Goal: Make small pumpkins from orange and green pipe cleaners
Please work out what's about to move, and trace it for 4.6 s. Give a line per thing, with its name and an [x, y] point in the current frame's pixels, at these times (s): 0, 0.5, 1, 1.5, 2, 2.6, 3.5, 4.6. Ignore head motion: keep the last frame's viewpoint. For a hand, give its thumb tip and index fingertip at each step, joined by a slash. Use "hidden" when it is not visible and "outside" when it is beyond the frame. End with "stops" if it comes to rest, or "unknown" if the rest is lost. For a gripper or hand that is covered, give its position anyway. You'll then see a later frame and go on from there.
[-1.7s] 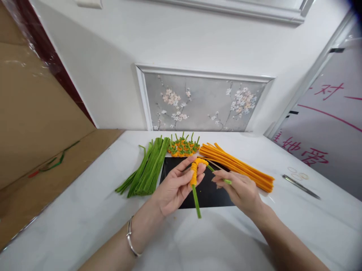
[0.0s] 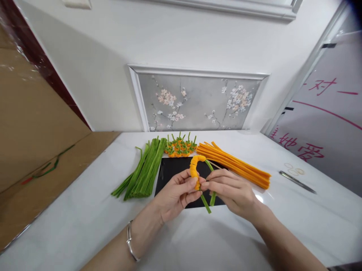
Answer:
green pipe cleaner wrapped with orange coil: [193, 165] [189, 163] [187, 163] [187, 163] [187, 164] [194, 167] [191, 170] [188, 169]
left hand: [200, 179]/[198, 177] [196, 174]/[194, 172] [192, 168]/[189, 168] [194, 170]/[191, 170] [196, 172]/[194, 171] [191, 168]/[190, 161] [190, 174]/[188, 164] [189, 171]/[186, 162]
right hand: [217, 190]/[204, 191] [209, 192]/[205, 198] [208, 184]/[207, 191] [206, 182]/[207, 191] [206, 182]/[204, 183] [211, 179]/[207, 182] [209, 182]/[200, 174] [205, 180]/[193, 176]

